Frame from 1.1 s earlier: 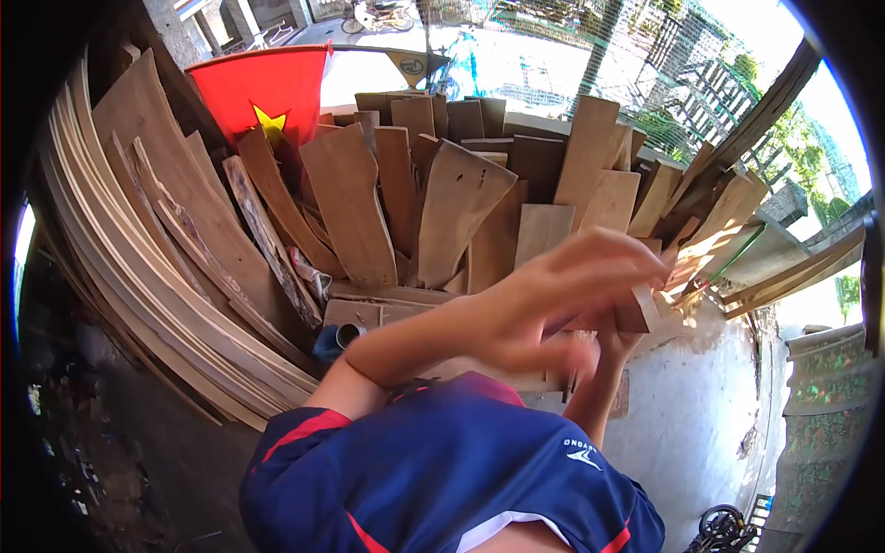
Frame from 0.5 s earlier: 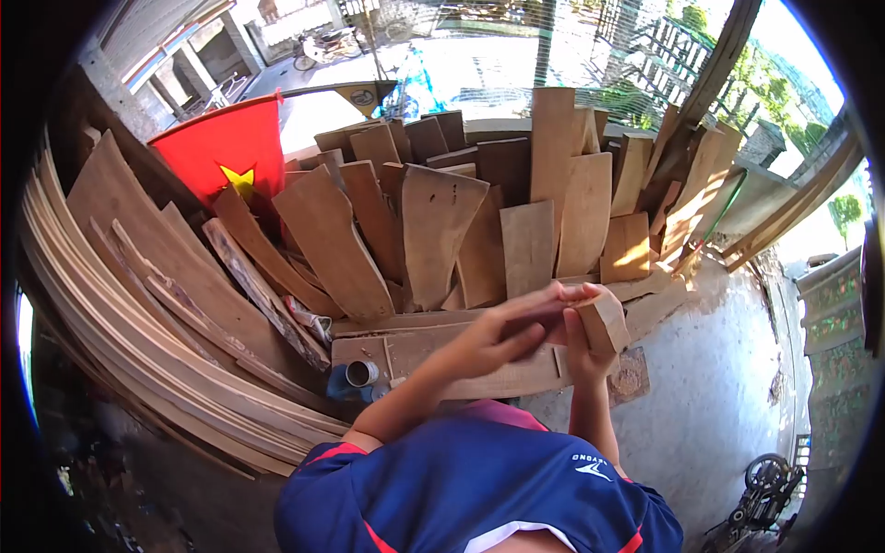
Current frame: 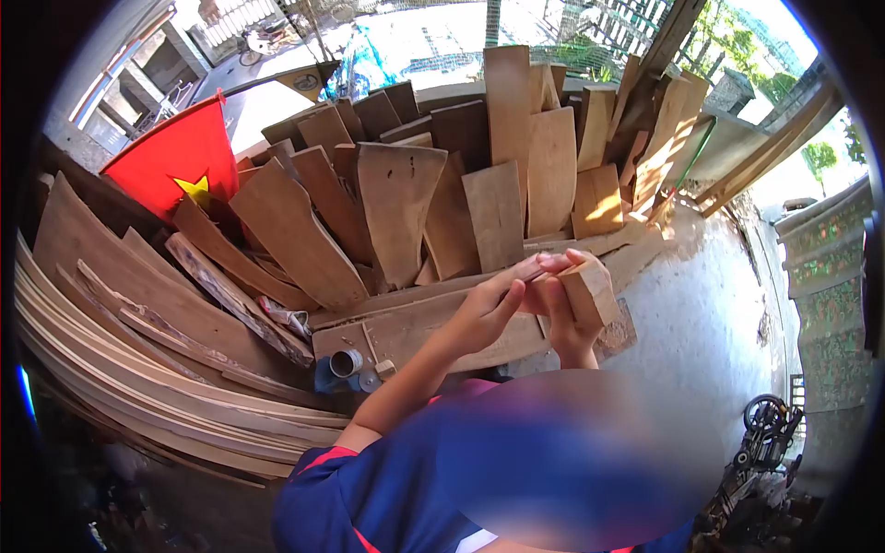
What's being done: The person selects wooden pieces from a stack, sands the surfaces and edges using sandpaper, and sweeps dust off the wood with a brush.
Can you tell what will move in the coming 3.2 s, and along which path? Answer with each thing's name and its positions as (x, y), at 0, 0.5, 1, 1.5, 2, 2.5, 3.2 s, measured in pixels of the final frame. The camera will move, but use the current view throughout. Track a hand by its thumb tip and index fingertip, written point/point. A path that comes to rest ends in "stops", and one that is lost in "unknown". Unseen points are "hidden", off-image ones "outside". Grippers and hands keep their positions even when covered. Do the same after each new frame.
long squared wooden beam: (568, 294) (574, 286) (575, 293) (574, 276) (577, 274) (564, 273) (516, 282)
left hand: (522, 286)/(536, 269) (521, 271)/(539, 269) (527, 269)/(548, 272) (526, 260)/(551, 261) (533, 250)/(560, 256) (446, 309)/(439, 317) (464, 307)/(456, 270)
right hand: (548, 280)/(565, 252) (580, 268)/(600, 243) (579, 270)/(593, 253) (582, 250)/(582, 240) (589, 249)/(580, 239) (581, 246)/(578, 233) (514, 271)/(523, 238)

